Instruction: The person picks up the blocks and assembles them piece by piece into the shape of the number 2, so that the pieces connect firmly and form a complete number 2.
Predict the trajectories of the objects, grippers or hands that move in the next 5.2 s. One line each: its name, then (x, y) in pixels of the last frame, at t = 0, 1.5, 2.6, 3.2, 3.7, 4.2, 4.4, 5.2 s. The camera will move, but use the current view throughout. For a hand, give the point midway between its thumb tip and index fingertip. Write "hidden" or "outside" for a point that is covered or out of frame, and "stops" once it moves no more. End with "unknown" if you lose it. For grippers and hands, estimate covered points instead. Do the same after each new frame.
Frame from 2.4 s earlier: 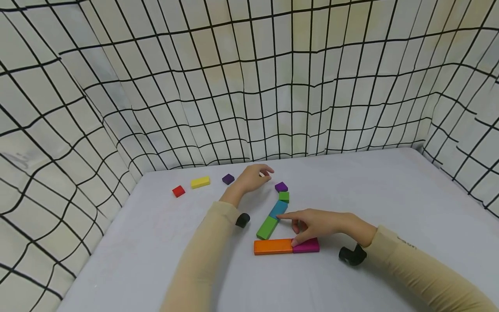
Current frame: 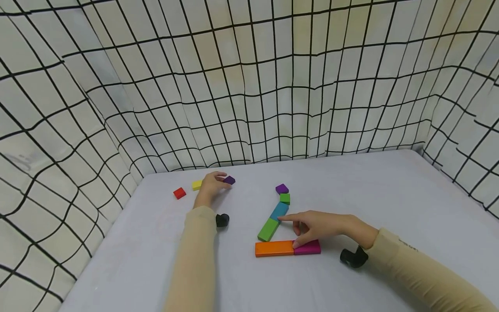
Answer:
dark purple square block: (229, 180) (230, 179) (248, 180) (255, 180) (261, 180) (263, 181) (264, 182) (269, 182)
left hand: (219, 180) (220, 179) (238, 180) (244, 179) (251, 180) (253, 181) (254, 181) (259, 182)

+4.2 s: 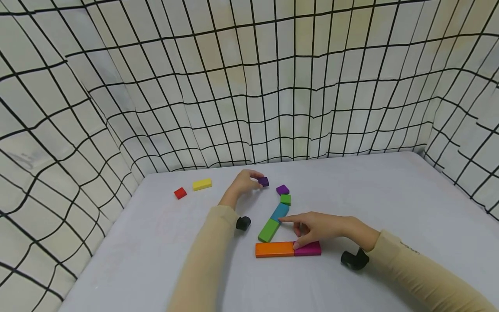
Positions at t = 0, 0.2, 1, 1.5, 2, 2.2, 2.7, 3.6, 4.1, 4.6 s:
left hand: (254, 182) (255, 182) (259, 183) (260, 185) (261, 185) (261, 186) (261, 186) (261, 185) (253, 179) (239, 171)

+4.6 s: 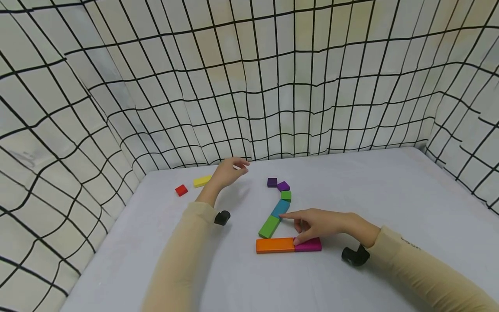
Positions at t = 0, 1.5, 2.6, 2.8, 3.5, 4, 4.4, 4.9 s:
yellow rectangular block: (202, 181) (202, 181) (206, 182) (206, 182) (212, 183) (218, 183) (223, 182) (231, 182)
left hand: (239, 168) (194, 178) (196, 181) (197, 181) (202, 181) (209, 181) (214, 181) (222, 181)

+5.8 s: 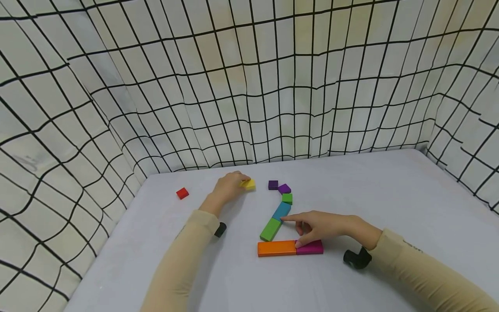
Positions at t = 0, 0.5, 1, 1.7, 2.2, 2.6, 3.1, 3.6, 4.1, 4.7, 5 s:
yellow rectangular block: (247, 185) (253, 184) (257, 185) stops
left hand: (238, 184) (243, 183) (247, 183) (249, 185) (250, 186) (250, 185) (251, 185) (250, 184) (240, 174) (222, 171) (205, 170)

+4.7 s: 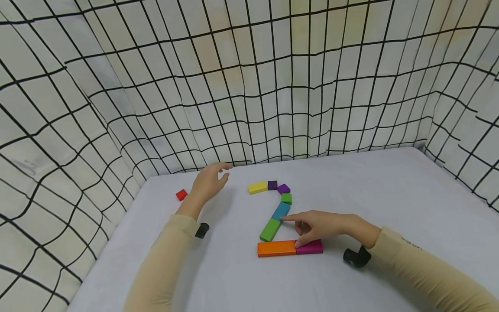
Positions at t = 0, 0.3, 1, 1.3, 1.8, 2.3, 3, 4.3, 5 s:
small red block: (182, 195) (182, 195) (182, 195) (182, 195) (182, 193) (183, 192) (188, 187) (222, 183) (235, 186)
left hand: (221, 171) (204, 171) (178, 184) (176, 188) (173, 194) (174, 193) (179, 187) (215, 183) (228, 186)

